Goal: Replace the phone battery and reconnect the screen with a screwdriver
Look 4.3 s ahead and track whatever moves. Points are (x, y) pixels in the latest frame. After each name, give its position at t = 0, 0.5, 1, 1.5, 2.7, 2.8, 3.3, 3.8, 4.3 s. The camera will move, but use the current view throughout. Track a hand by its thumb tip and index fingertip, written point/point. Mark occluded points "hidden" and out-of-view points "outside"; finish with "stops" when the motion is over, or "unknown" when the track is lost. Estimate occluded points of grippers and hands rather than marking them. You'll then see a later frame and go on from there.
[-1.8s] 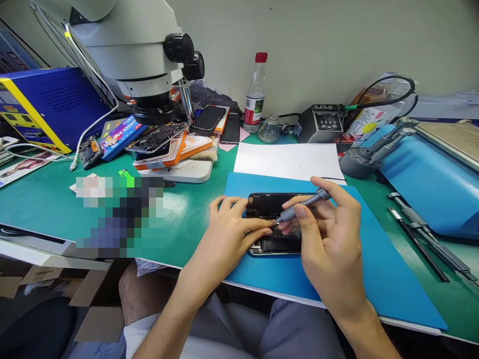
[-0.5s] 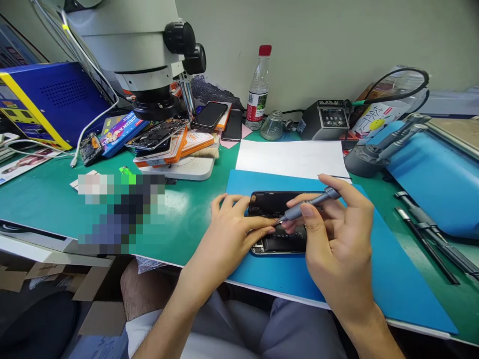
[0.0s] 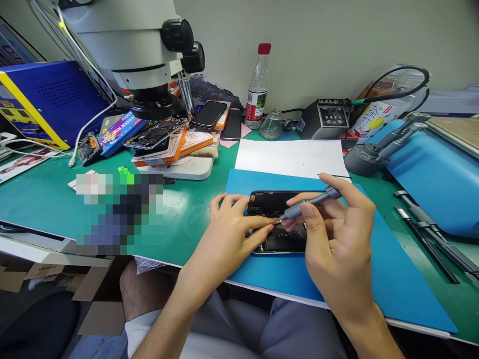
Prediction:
gray precision screwdriver: (308, 204) (309, 204) (310, 204) (311, 204) (309, 197) (307, 198) (303, 198) (298, 199) (299, 198)
right hand: (304, 206)/(322, 177) (304, 207)/(322, 176) (304, 206)/(322, 176) (305, 206)/(324, 174) (301, 200)/(314, 170) (301, 200)/(313, 170) (297, 201)/(307, 170) (304, 199)/(299, 168) (305, 199)/(298, 170)

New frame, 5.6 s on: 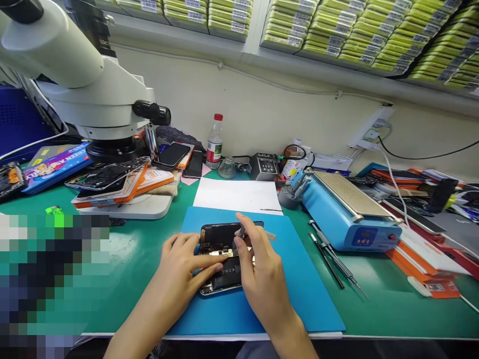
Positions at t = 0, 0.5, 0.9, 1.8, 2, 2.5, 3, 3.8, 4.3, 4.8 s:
gray precision screwdriver: (241, 235) (240, 234) (238, 233) (240, 235) (239, 236) (241, 236) (240, 235) (236, 233) (233, 233) (224, 234)
left hand: (215, 260)/(228, 251) (215, 260)/(229, 252) (216, 260)/(229, 251) (218, 260)/(224, 256) (218, 258)/(225, 253) (217, 258)/(225, 254) (218, 259)/(226, 250) (215, 259)/(210, 252) stops
right hand: (241, 241)/(236, 213) (239, 240)/(236, 214) (236, 239)/(239, 212) (235, 244)/(247, 214) (234, 243)/(245, 213) (234, 244)/(245, 213) (233, 243)/(245, 212) (230, 243)/(237, 210) (228, 244)/(233, 211) (229, 237)/(222, 211)

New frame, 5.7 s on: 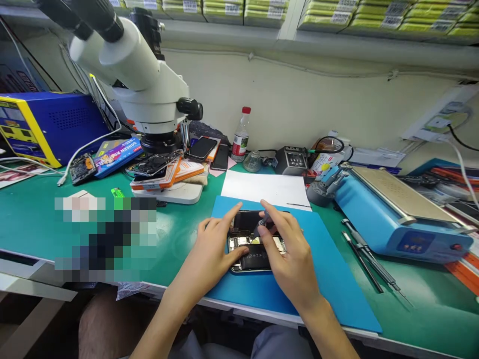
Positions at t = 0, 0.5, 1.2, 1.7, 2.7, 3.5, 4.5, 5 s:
black smartphone: (256, 242) (264, 245) (265, 250) (267, 254) (266, 255) (262, 252) (264, 246) (263, 239)
gray precision screwdriver: (261, 225) (355, 230) (340, 246) (342, 245) (350, 262) stops
left hand: (242, 245)/(241, 205) (242, 238)/(243, 213) (242, 228)/(241, 229) (246, 269)/(251, 239) (239, 270)/(244, 227) (240, 268)/(249, 229) (264, 211)/(272, 234) (268, 205)/(287, 248)
right hand: (263, 228)/(260, 203) (340, 215)/(360, 197) (321, 237)/(314, 225) (322, 238)/(313, 226) (312, 244)/(304, 225) (286, 264)/(281, 230) (289, 209)/(271, 211) (279, 204)/(272, 217)

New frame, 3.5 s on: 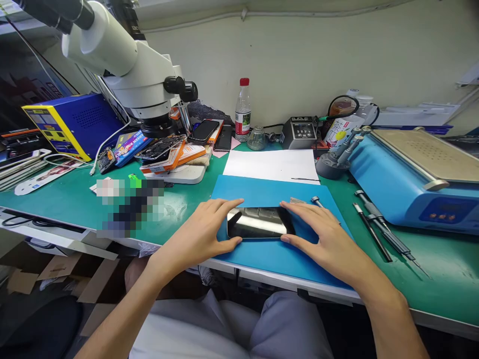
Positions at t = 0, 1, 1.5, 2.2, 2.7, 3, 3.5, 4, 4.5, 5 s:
black smartphone: (258, 222) (254, 213) (256, 209) (255, 208) (251, 191) (249, 177) (253, 187) (254, 185) (256, 180) (260, 183)
left hand: (237, 236)/(245, 201) (252, 180)/(266, 204) (262, 177)/(282, 217) (252, 180)/(275, 194) (239, 172)/(249, 177) (237, 169)/(238, 168) (249, 181)/(244, 177) (244, 177)/(239, 176) (245, 176)/(237, 178) (254, 186)/(252, 183)
right hand: (282, 233)/(281, 202) (278, 176)/(263, 182) (271, 174)/(266, 188) (267, 178)/(260, 184) (263, 175)/(252, 191) (263, 177)/(257, 187) (265, 185)/(259, 182) (264, 186)/(263, 174) (277, 174)/(274, 171) (274, 182)/(272, 179)

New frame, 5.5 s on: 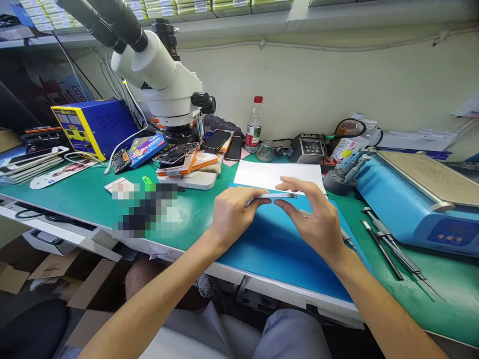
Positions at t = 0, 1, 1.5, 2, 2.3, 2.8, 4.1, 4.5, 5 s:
black smartphone: (272, 196) (271, 196) (267, 190) (266, 195) (266, 194) (274, 194) (288, 185) (283, 187) (277, 188)
left hand: (263, 196)/(269, 195) (264, 196)/(268, 197) (266, 189)/(260, 179) (271, 193)/(261, 194) (269, 194)/(263, 194) (267, 192)/(261, 190) (260, 190)/(263, 192) (272, 189)/(279, 209) (264, 193)/(272, 210)
right hand: (277, 202)/(278, 184) (276, 197)/(279, 184) (280, 195)/(275, 188) (279, 201)/(272, 197) (278, 201)/(273, 195) (282, 198)/(285, 196) (307, 183)/(318, 167) (291, 187)/(275, 191) (291, 187)/(274, 197)

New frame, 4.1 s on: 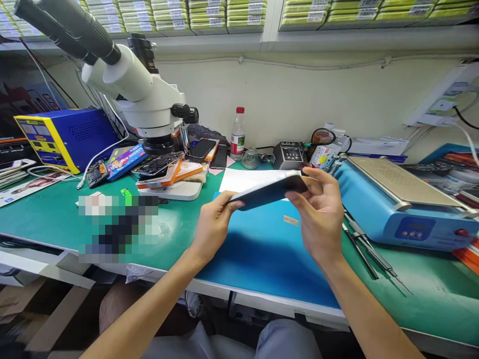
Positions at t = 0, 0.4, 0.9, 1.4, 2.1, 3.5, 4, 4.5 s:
black smartphone: (267, 192) (263, 195) (258, 196) (256, 198) (242, 211) (239, 208) (244, 214) (248, 214)
left hand: (241, 198)/(245, 200) (252, 197)/(261, 216) (246, 201)/(254, 218) (259, 211)/(263, 222) (243, 214)/(237, 207) (227, 195)/(223, 197) (233, 204)/(234, 204) (223, 205)/(228, 197)
right hand: (283, 190)/(293, 174) (269, 195)/(256, 199) (269, 194)/(255, 205) (263, 207)/(257, 216) (255, 214)/(248, 210) (258, 198)/(253, 195) (260, 198)/(253, 198) (263, 202)/(252, 198)

